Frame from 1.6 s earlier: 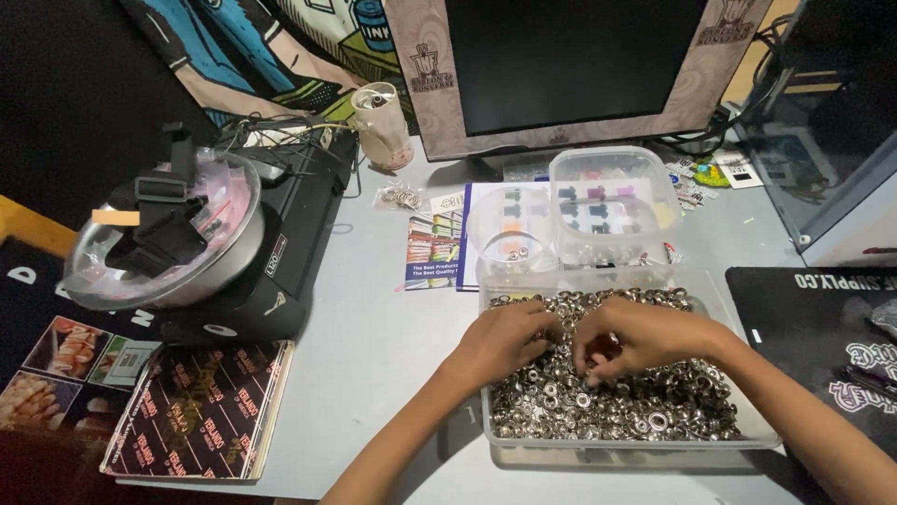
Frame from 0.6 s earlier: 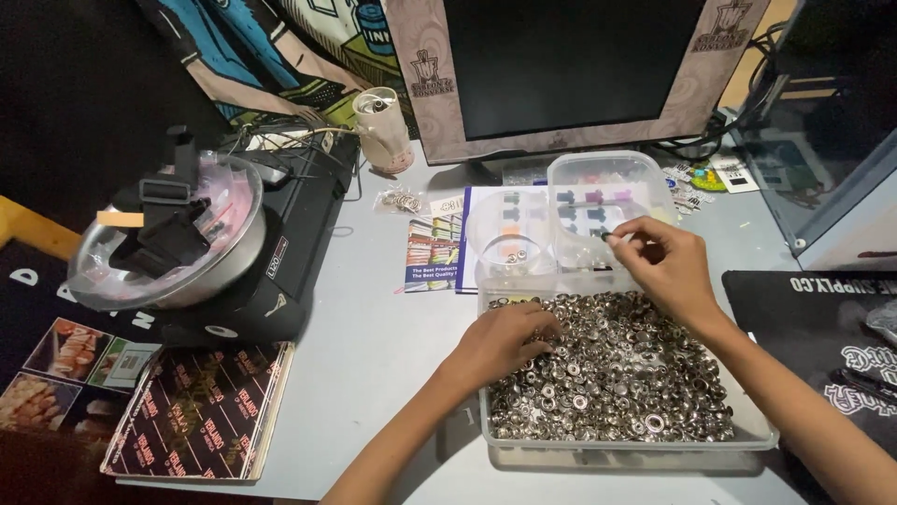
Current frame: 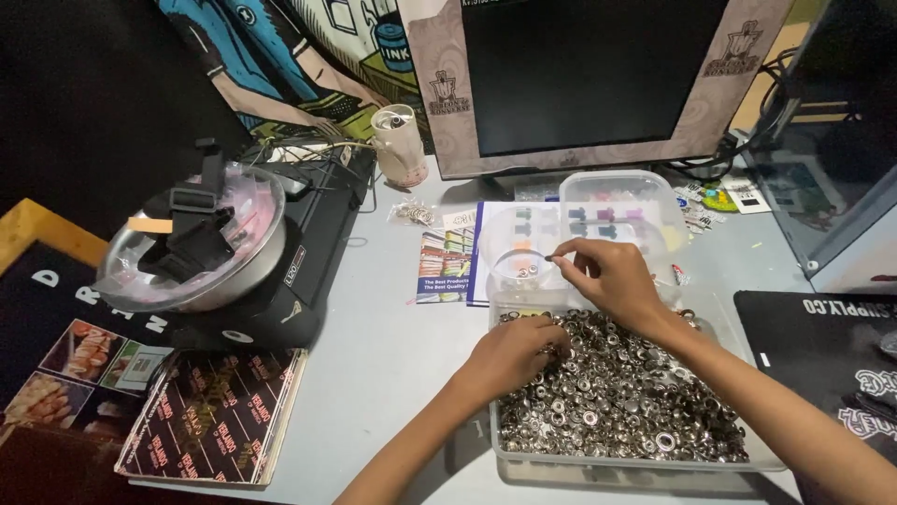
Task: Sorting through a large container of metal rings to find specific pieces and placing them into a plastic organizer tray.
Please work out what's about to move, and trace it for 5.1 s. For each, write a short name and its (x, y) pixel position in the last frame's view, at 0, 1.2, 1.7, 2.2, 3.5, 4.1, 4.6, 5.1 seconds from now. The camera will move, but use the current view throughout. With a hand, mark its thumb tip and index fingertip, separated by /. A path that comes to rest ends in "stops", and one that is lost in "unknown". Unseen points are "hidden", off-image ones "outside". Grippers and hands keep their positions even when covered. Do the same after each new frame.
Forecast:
left hand: (542, 361)/(563, 346) (543, 360)/(561, 334) (550, 364)/(556, 348) (551, 362)/(552, 354) (553, 365)/(555, 353) (561, 405)/(569, 358) (542, 360)/(555, 345) (541, 354)/(552, 346)
right hand: (561, 265)/(555, 258) (591, 326)/(582, 318) (620, 336)/(624, 332) (592, 352)/(589, 338) (627, 251)/(623, 239) (618, 257)/(609, 254) (596, 405)/(568, 396) (654, 359)/(635, 371)

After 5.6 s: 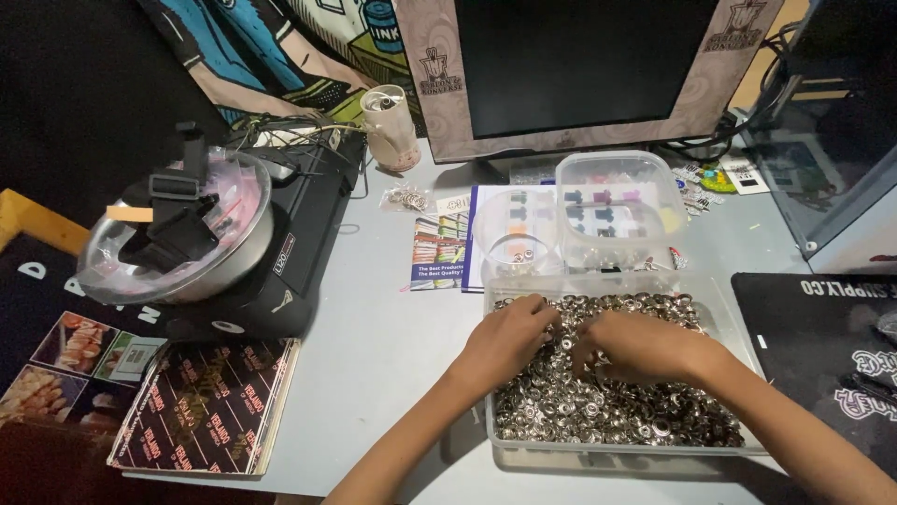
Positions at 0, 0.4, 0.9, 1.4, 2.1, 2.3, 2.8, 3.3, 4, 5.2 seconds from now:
small silver metal ring: hidden hidden hidden (565, 308) (563, 308) (563, 309) (606, 233) hidden hidden hidden
left hand: (541, 338)/(548, 325) (542, 337)/(552, 326) (542, 341)/(558, 325) (557, 333)/(561, 307) (560, 320)/(552, 316) (558, 318)/(550, 317) (559, 330)/(552, 330) (557, 333)/(552, 332) (541, 325)/(551, 313) (545, 312)/(556, 298)
right hand: (595, 367)/(579, 367) (603, 386)/(588, 385) (585, 379)/(573, 371) (570, 316)/(566, 309) (575, 312)/(565, 310) (573, 318)/(562, 309) (616, 237)/(619, 226) (621, 241)/(624, 228) (584, 335)/(569, 319) (583, 379)/(592, 377)

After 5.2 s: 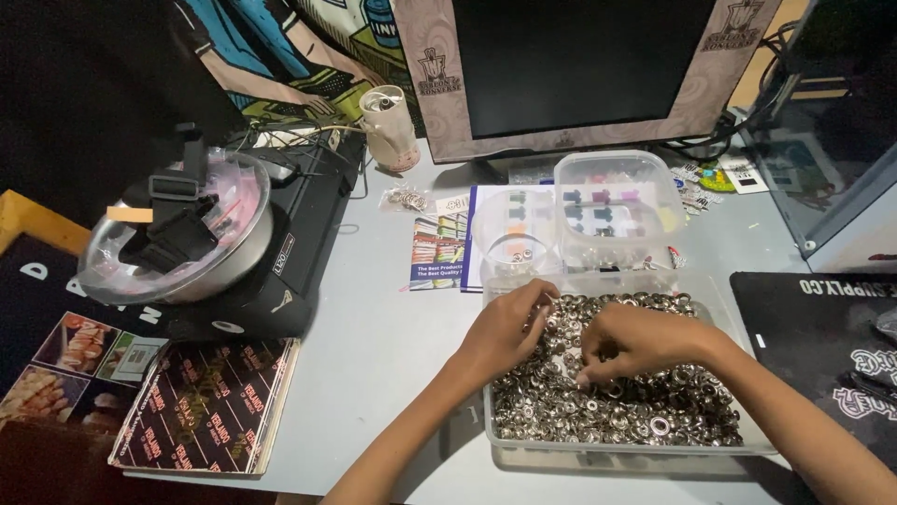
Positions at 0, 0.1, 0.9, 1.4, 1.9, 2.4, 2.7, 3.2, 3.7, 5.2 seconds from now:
small silver metal ring: hidden hidden hidden (573, 326) (568, 310) (634, 227) (632, 231) hidden hidden hidden
left hand: (544, 311)/(554, 298) (540, 310)/(554, 296) (539, 314)/(554, 298) (545, 327)/(556, 308) (560, 333)/(560, 326) (553, 353)/(557, 341) (553, 357)/(559, 341) (556, 356)/(558, 340) (566, 373)/(571, 323) (547, 331)/(556, 313)
right hand: (581, 378)/(591, 376) (576, 372)/(585, 368) (580, 395)/(582, 375) (580, 336)/(569, 325) (576, 309)/(567, 303) (641, 232)/(637, 224) (638, 239)/(632, 231) (653, 318)/(664, 320) (584, 349)/(579, 339) (583, 307)/(576, 298)

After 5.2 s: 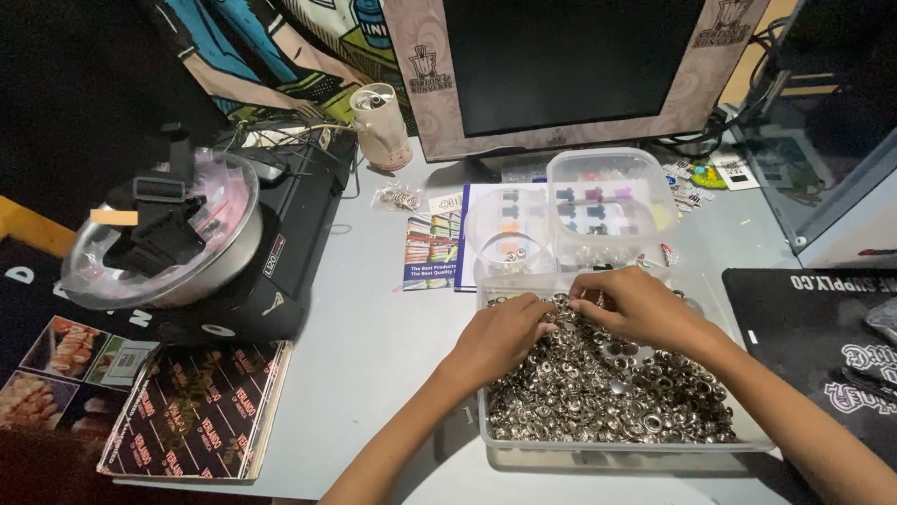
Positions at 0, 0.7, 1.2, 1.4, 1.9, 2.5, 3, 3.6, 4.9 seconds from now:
small silver metal ring: hidden hidden hidden hidden hidden (567, 327) (551, 312) (501, 256) hidden
left hand: (541, 330)/(551, 312) (522, 334)/(553, 306) (527, 336)/(555, 314) (530, 337)/(555, 316) (537, 336)/(555, 318) (559, 331)/(559, 325) (555, 319)/(546, 316) (499, 261)/(499, 257) (550, 338)/(556, 331)
right hand: (578, 306)/(571, 297) (605, 376)/(605, 364) (601, 373)/(600, 359) (598, 369)/(597, 355) (590, 363)/(590, 353) (572, 334)/(565, 326) (574, 316)/(565, 303) (587, 341)/(585, 336) (603, 363)/(603, 357)

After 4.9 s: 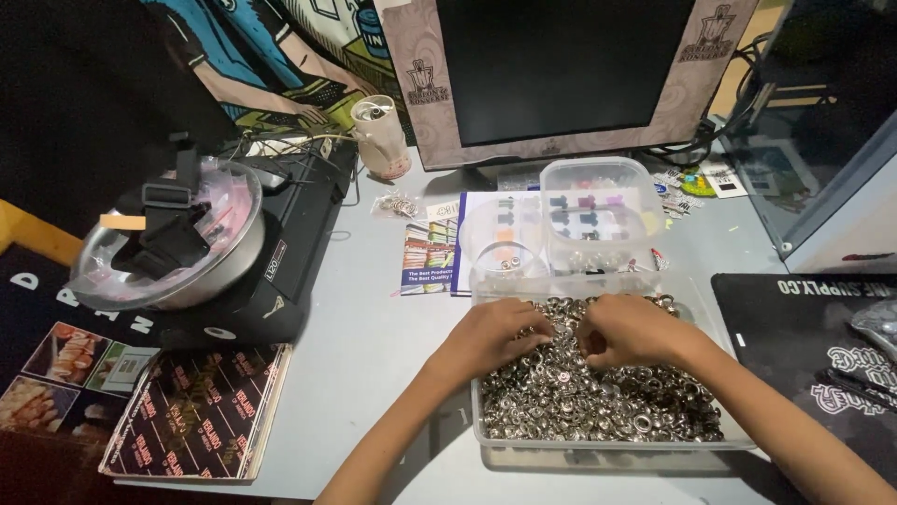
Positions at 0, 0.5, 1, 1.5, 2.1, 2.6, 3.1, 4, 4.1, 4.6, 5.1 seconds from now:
small silver metal ring: hidden hidden (553, 320) (528, 292) hidden hidden hidden hidden hidden hidden hidden
small silver metal ring: hidden hidden hidden hidden hidden hidden hidden hidden hidden (549, 318) (554, 291)
left hand: (541, 340)/(547, 332) (547, 355)/(551, 344) (550, 335)/(549, 318) (526, 295)/(525, 290) (490, 265)/(494, 244) (537, 336)/(551, 320) (524, 349)/(537, 328) (522, 343)/(538, 326) (522, 342)/(539, 326) (523, 346)/(545, 330) (528, 357)/(542, 337)
right hand: (594, 365)/(594, 359) (592, 364)/(592, 360) (560, 318)/(553, 319) (560, 322)/(553, 309) (548, 381)/(536, 356) (584, 358)/(601, 360) (565, 375)/(560, 367) (588, 371)/(588, 361) (587, 367)/(584, 359) (559, 321)/(550, 313) (562, 294)/(554, 285)

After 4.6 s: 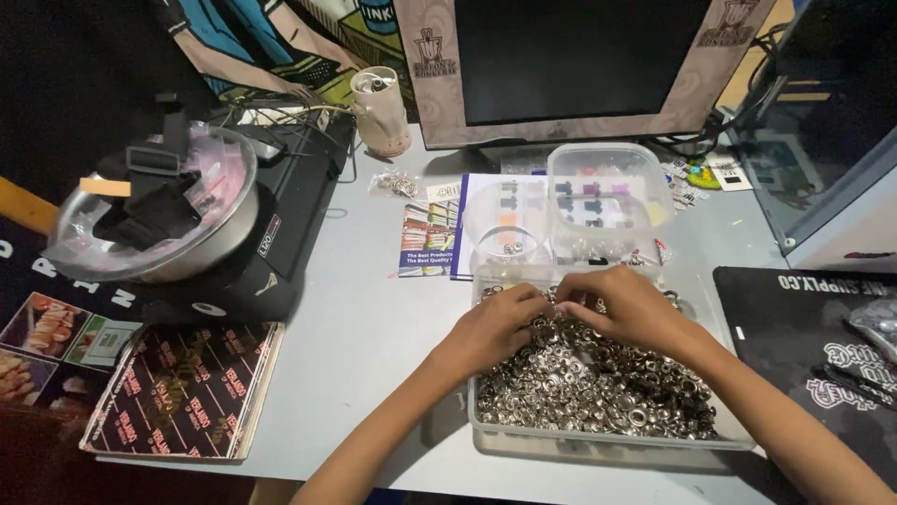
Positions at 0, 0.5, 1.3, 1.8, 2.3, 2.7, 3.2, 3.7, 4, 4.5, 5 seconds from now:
small silver metal ring: (555, 304) (562, 278) hidden hidden hidden hidden hidden hidden hidden hidden hidden
left hand: (526, 333)/(549, 316) (530, 344)/(545, 324) (529, 342)/(547, 324) (535, 359)/(546, 340) (539, 329)/(543, 325) (517, 324)/(542, 317) (511, 321)/(543, 313) (527, 335)/(539, 321) stops
right hand: (565, 308)/(556, 300) (570, 281)/(561, 271) (613, 245)/(609, 216) (601, 258)/(590, 236) (569, 404)/(545, 392) (564, 362)/(605, 362) (595, 419)/(551, 417) (585, 342)/(582, 337) (586, 329)/(577, 320) (573, 379)/(569, 366) (584, 370)/(580, 356)

